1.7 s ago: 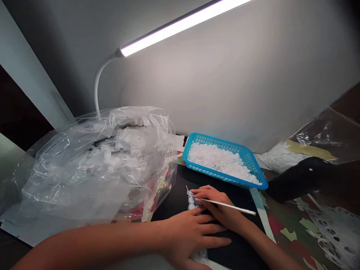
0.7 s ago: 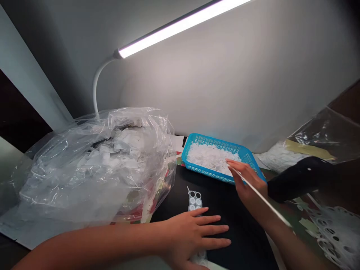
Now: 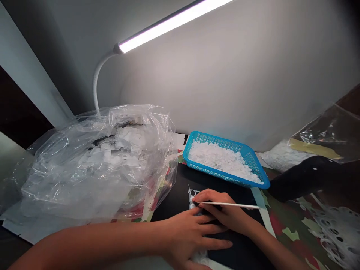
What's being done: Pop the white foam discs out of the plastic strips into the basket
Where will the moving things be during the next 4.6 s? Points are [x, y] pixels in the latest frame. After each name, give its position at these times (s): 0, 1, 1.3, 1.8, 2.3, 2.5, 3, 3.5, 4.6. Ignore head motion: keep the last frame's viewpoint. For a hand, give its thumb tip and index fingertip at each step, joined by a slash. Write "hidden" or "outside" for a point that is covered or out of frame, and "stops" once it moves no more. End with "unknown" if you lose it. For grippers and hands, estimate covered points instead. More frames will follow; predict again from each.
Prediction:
thin white stick tool: [229, 205] [246, 209] [232, 214] [233, 221] [247, 217] [247, 218] [238, 214] [238, 232] [235, 223]
left hand: outside/[235, 246] outside/[235, 246] outside/[234, 246] outside/[233, 246] outside/[236, 246] outside/[236, 246] outside/[234, 245] outside/[234, 246] outside/[233, 255]
right hand: [202, 203]/[195, 205] [213, 193]/[205, 192] [203, 207]/[195, 209] [202, 208]/[192, 208] [218, 189]/[208, 182] [212, 201]/[202, 199] [210, 207]/[200, 208] [208, 207]/[198, 201] [204, 218]/[196, 221]

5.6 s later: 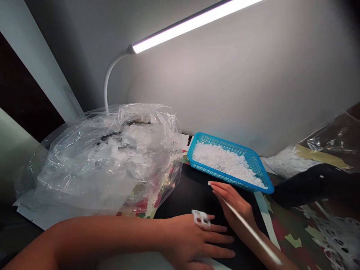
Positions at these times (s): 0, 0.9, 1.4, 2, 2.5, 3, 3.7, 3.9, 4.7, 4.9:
thin white stick tool: [246, 226] [241, 223] [240, 220] [238, 244] [268, 213] [237, 214] [241, 203] [238, 205] [255, 225] [262, 237]
plastic strip of foam discs: [201, 218] [196, 205] [196, 205] [195, 205] [197, 206] [197, 208] [203, 204] [203, 205] [205, 208] [205, 206]
left hand: outside/[239, 256] outside/[237, 255] outside/[236, 254] outside/[235, 257] outside/[239, 256] outside/[235, 263] outside/[237, 252] outside/[237, 251] outside/[239, 251] outside/[241, 254]
right hand: [219, 194]/[210, 189] [213, 214]/[205, 221] [213, 212]/[203, 218] [208, 214]/[197, 210] [235, 181]/[228, 173] [209, 207]/[203, 209] [212, 197]/[206, 200] [211, 199]/[204, 200] [226, 195]/[218, 190] [228, 201]/[219, 194]

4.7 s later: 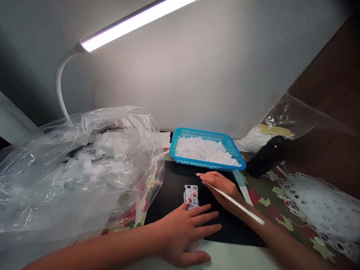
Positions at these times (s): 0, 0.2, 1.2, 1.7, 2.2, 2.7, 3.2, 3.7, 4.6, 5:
thin white stick tool: [233, 201] [239, 209] [235, 189] [236, 188] [225, 202] [226, 209] [234, 185] [231, 209] [223, 207] [221, 208]
small stack of white foam discs: [198, 174] [200, 177] [202, 176] [203, 172] [205, 171] [206, 171] [207, 170] hidden hidden hidden
right hand: [208, 182]/[200, 179] [210, 187]/[201, 183] [211, 181]/[203, 178] [212, 179]/[204, 176] [204, 195]/[196, 193] [202, 196]/[194, 195] [213, 175]/[204, 172] [207, 195]/[196, 192] [201, 194]/[193, 194] [204, 186]/[195, 181]

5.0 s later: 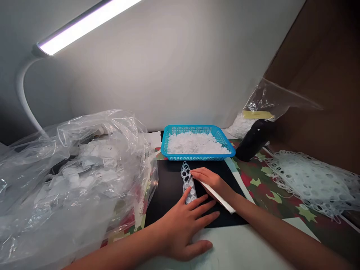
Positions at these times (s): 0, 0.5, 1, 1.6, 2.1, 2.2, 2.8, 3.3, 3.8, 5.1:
thin white stick tool: [217, 196] [236, 195] [222, 193] [224, 208] [234, 195] [226, 203] [219, 200] [227, 181] [232, 198] [221, 203]
small stack of white foam discs: hidden [194, 175] hidden hidden hidden hidden hidden [198, 161] hidden hidden
right hand: [198, 178]/[189, 176] [205, 183]/[197, 181] [203, 192]/[195, 196] [198, 195]/[189, 194] [204, 180]/[194, 178] [198, 190]/[188, 189] [195, 196]/[186, 196] [205, 169]/[196, 166] [201, 192]/[192, 191] [195, 201]/[187, 203]

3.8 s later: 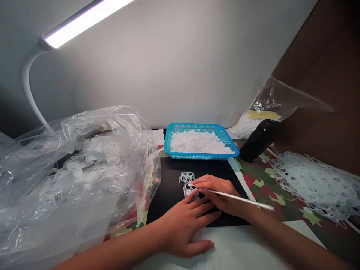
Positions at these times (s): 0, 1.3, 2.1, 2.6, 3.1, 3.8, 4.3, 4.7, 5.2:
thin white stick tool: [236, 198] [224, 203] [236, 194] [231, 197] [231, 211] [245, 189] [248, 186] [226, 203] [226, 206]
plastic strip of foam discs: [190, 189] [188, 189] [190, 191] [189, 191] [188, 192] [194, 206] [194, 211] [187, 196] [187, 196]
small stack of white foam discs: hidden hidden [196, 185] [195, 191] [194, 191] [200, 175] [203, 172] [189, 195] [188, 196]
left hand: [215, 251]/[224, 216] [215, 251]/[223, 218] [215, 250]/[225, 217] [216, 251]/[224, 218] [216, 250]/[225, 219] [215, 251]/[223, 219] [197, 192]/[201, 198] [218, 259]/[227, 239] [219, 261]/[231, 234]
right hand: [204, 191]/[195, 190] [197, 200]/[189, 202] [209, 188]/[197, 187] [208, 197]/[199, 202] [198, 194]/[191, 192] [212, 181]/[203, 180] [212, 180]/[205, 177] [199, 201]/[190, 203] [197, 204]/[189, 207]

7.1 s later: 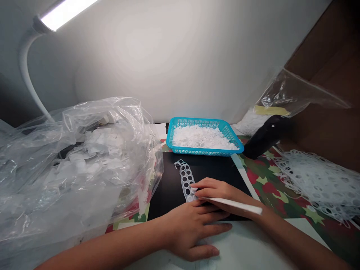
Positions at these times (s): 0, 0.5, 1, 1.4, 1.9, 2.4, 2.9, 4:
thin white stick tool: [233, 203] [237, 183] [232, 208] [226, 197] [222, 188] [219, 182] [218, 183] [232, 213]
plastic strip of foam discs: [188, 191] [190, 191] [189, 193] [189, 195] [191, 199] [197, 212] stops
small stack of white foam discs: [193, 190] [202, 165] [191, 198] [190, 194] [191, 193] [192, 193] [192, 193] hidden
left hand: [220, 257]/[233, 227] [220, 256]/[235, 228] [219, 257]/[230, 240] [218, 256]/[231, 239] [219, 260]/[230, 243] [184, 192]/[182, 197] [188, 194]/[186, 198] [200, 221]/[192, 180]
right hand: [203, 199]/[195, 202] [212, 170]/[202, 169] [199, 204]/[188, 205] [201, 197]/[192, 200] [199, 196]/[192, 196] [198, 192]/[192, 194] [198, 193]/[192, 195] [201, 205]/[191, 203]

